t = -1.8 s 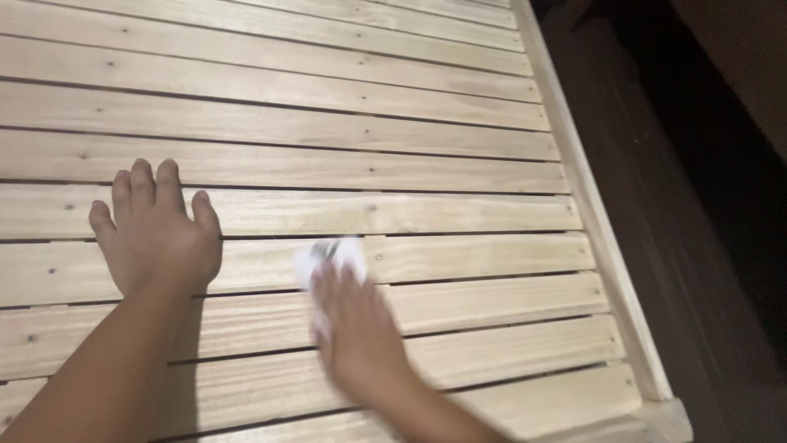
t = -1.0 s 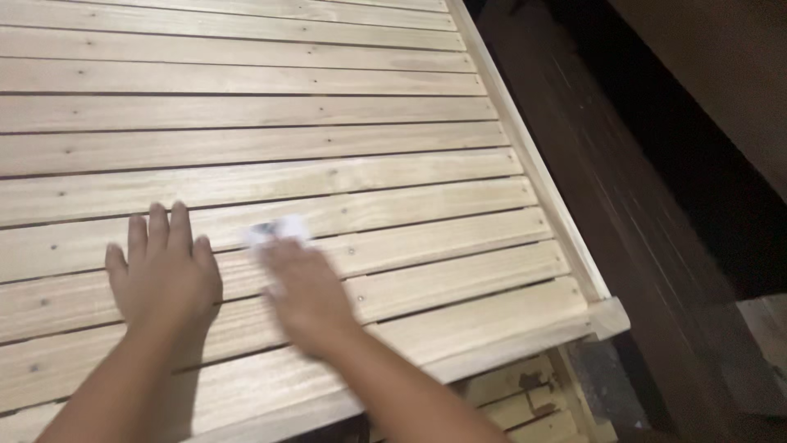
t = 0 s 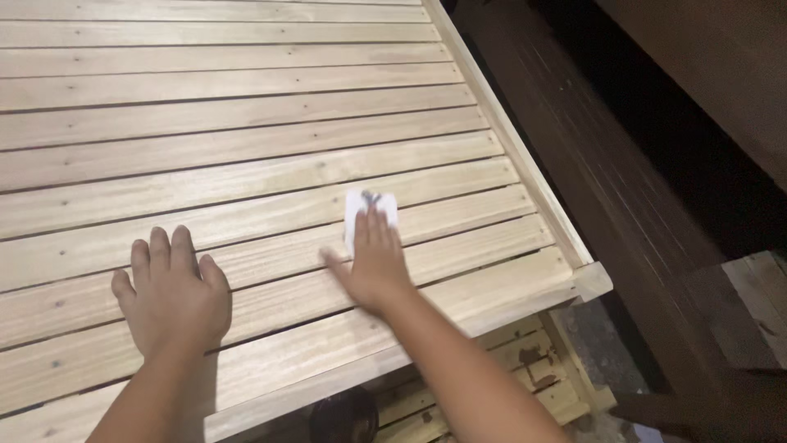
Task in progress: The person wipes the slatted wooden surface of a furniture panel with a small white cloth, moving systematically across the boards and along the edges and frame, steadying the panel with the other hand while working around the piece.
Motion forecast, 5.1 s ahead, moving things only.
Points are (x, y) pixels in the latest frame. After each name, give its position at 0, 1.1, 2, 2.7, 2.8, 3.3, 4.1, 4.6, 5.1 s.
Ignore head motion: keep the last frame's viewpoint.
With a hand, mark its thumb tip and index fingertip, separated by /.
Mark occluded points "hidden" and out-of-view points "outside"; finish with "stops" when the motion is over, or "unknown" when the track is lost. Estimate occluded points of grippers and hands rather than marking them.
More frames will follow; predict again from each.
small white cloth with dark print: (371, 224) (379, 220) (392, 276) (401, 262) (404, 288) (414, 279) (429, 224) (436, 266) (459, 209)
left hand: (207, 262)/(179, 232) (205, 261)/(176, 232) (279, 258)/(249, 222) (309, 248)/(284, 213) (309, 247)/(284, 213) (309, 247)/(284, 213) (308, 249)/(281, 215) stops
right hand: (321, 254)/(365, 207) (322, 257)/(369, 202) (362, 301)/(390, 271) (377, 267)/(382, 228) (380, 295)/(385, 252) (390, 285)/(403, 241) (408, 239)/(430, 205) (416, 283)/(436, 261) (440, 206)/(458, 178)

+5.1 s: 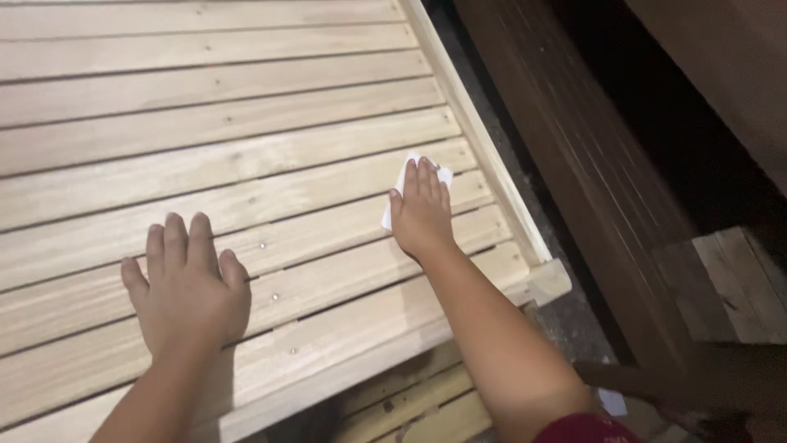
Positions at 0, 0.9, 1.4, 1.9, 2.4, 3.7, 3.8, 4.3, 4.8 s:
small white cloth with dark print: (417, 194) (436, 225) (393, 241) (389, 243) (442, 219) (440, 216) (442, 203) stops
right hand: (395, 192)/(415, 160) (412, 231)/(449, 201) (375, 249)/(405, 215) (362, 251)/(404, 214) (418, 227)/(456, 200) (415, 222)/(451, 197) (416, 204)/(453, 182) stops

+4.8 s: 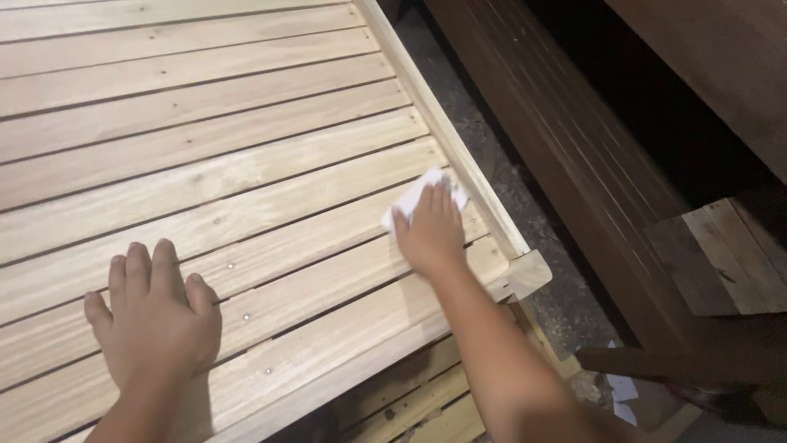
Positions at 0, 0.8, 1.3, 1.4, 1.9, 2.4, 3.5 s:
small white cloth with dark print: (424, 204) (435, 199) (430, 189) (431, 197) (413, 195) (396, 195) (432, 213)
right hand: (395, 208)/(432, 181) (407, 202)/(447, 176) (404, 196)/(444, 170) (399, 205)/(439, 177) (381, 207)/(418, 176) (362, 214)/(397, 178) (391, 234)/(425, 200)

